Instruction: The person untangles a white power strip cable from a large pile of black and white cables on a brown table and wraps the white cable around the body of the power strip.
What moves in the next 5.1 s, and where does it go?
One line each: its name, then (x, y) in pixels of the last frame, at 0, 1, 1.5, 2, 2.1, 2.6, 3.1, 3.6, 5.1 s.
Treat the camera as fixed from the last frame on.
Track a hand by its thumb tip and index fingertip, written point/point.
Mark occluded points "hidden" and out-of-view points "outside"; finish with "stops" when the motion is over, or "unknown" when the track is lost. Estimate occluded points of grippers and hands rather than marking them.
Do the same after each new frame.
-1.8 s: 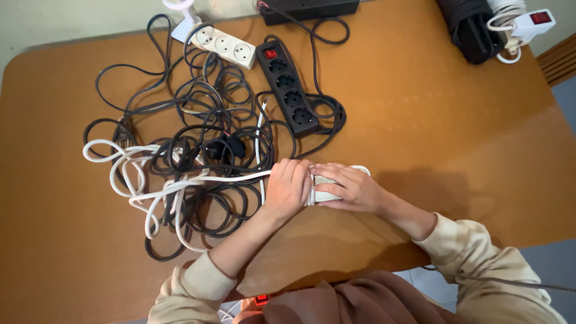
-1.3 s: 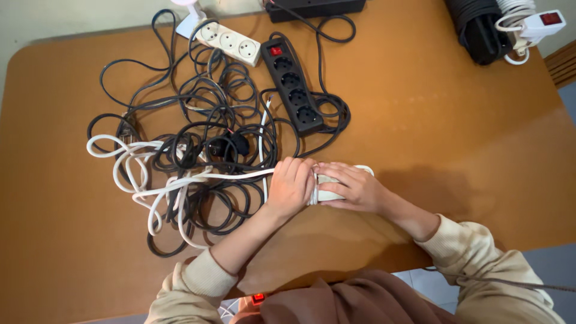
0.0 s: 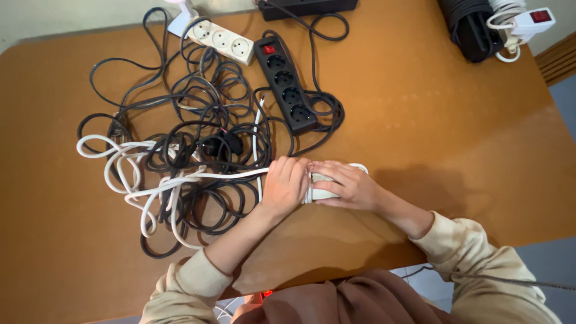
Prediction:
white power strip: (320, 183) (319, 177) (327, 157) (329, 153) (330, 154) (326, 161) (323, 170) (322, 169) (320, 174)
white power strip cable: (170, 184) (177, 183) (190, 186) (210, 195) (211, 193) (209, 194) (211, 189) (214, 183) (219, 184)
left hand: (307, 172)/(307, 161) (319, 184)/(321, 167) (295, 165)/(286, 167) (312, 174)/(307, 167) (310, 172)/(308, 160) (307, 176)/(308, 171) (309, 176)/(308, 172) (306, 178)/(307, 170) (304, 182)/(310, 167)
right hand: (319, 202)/(313, 184) (312, 187)/(309, 155) (319, 169)/(331, 131) (322, 165)/(332, 127) (322, 166)/(333, 130) (315, 178)/(335, 134) (321, 184)/(333, 148) (319, 182)/(333, 145) (321, 179)/(319, 160)

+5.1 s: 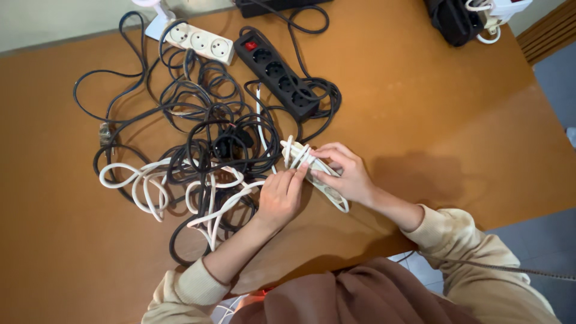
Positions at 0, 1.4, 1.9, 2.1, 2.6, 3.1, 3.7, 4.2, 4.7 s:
white power strip: (314, 168) (311, 163) (311, 159) (313, 158) (317, 152) (317, 148) stops
white power strip cable: (212, 186) (216, 190) (219, 190) (220, 191) (228, 193) (233, 195) stops
left hand: (298, 178)/(304, 162) (302, 180)/(300, 155) (304, 184)/(301, 162) (306, 185)/(303, 164) (320, 223)/(325, 195) (259, 241)/(232, 215) (247, 241)/(223, 221) (245, 246)/(250, 239) (213, 243)/(233, 242)
right hand: (315, 173)/(312, 154) (312, 178)/(312, 154) (319, 183)/(313, 153) (317, 180)/(311, 150) (315, 173)/(302, 146) (311, 171)/(295, 147) (319, 170)/(297, 145) (321, 167)/(299, 144) (320, 167)/(295, 147)

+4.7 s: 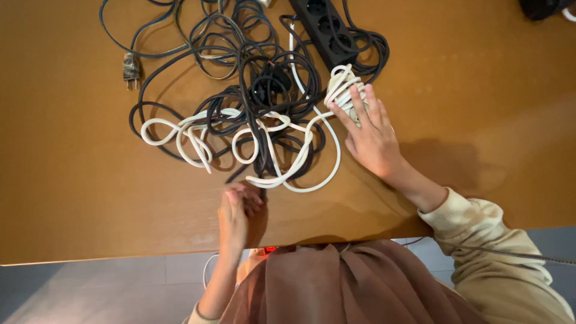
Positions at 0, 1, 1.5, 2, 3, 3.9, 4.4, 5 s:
white power strip cable: (257, 145) (259, 146) (256, 146) (254, 148) (235, 141) (235, 140) (237, 127) (241, 130)
left hand: (231, 189)/(250, 192) (262, 190)/(273, 198) (274, 204)/(283, 182) (282, 234)/(286, 228) (272, 199)/(277, 185) (245, 166)/(239, 152) (259, 124)/(219, 89) (237, 118)/(238, 94)

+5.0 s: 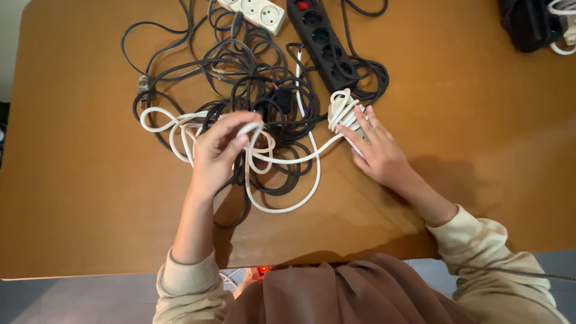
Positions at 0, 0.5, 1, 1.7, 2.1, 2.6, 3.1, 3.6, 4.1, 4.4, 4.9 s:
white power strip cable: (249, 148) (247, 152) (240, 154) (240, 161) (239, 160) (240, 160) (240, 161) (240, 160) stops
left hand: (246, 137)/(248, 115) (269, 189)/(265, 166) (274, 167)/(270, 122) (261, 237)/(279, 241) (282, 241)/(288, 243) (306, 222)/(295, 216) (331, 168)/(318, 159) (335, 175)/(336, 147) (326, 165)/(333, 141) (323, 158)/(326, 136) (327, 163)/(330, 142)
right hand: (354, 150)/(341, 126) (354, 147)/(342, 124) (354, 151)/(339, 124) (353, 150)/(338, 122) (354, 152)/(336, 123) (356, 148)/(335, 125) (354, 150)/(335, 124) (351, 151)/(334, 123) (347, 146)/(356, 122) (349, 146)/(355, 124) (351, 145)/(349, 122)

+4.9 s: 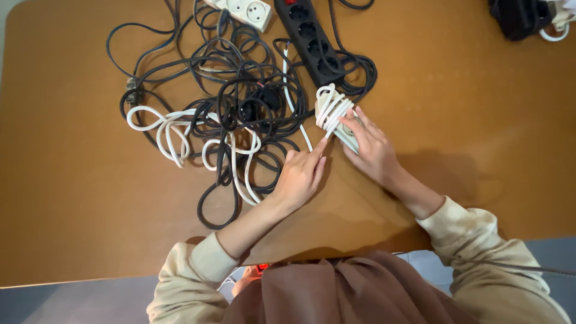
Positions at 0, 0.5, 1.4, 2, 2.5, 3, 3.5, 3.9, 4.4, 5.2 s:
white power strip: (345, 125) (344, 128) (344, 129) (343, 130) (338, 141) (337, 147) (339, 147) (340, 147) (337, 144) (342, 129)
left hand: (324, 160)/(325, 140) (323, 162)/(325, 143) (324, 164)/(325, 146) (328, 170)/(323, 146) (323, 168)/(329, 149) (324, 170)/(331, 149) (327, 174)/(333, 149) (328, 172)/(334, 148) (329, 157)/(337, 136) (333, 134)/(320, 115)
right hand: (346, 141)/(344, 119) (345, 144)/(339, 121) (345, 144)/(342, 126) (337, 151)/(343, 118) (337, 158)/(342, 113) (343, 159)/(341, 119) (348, 158)/(340, 121) (349, 156)/(336, 128) (348, 148)/(335, 120) (335, 145)/(346, 110)

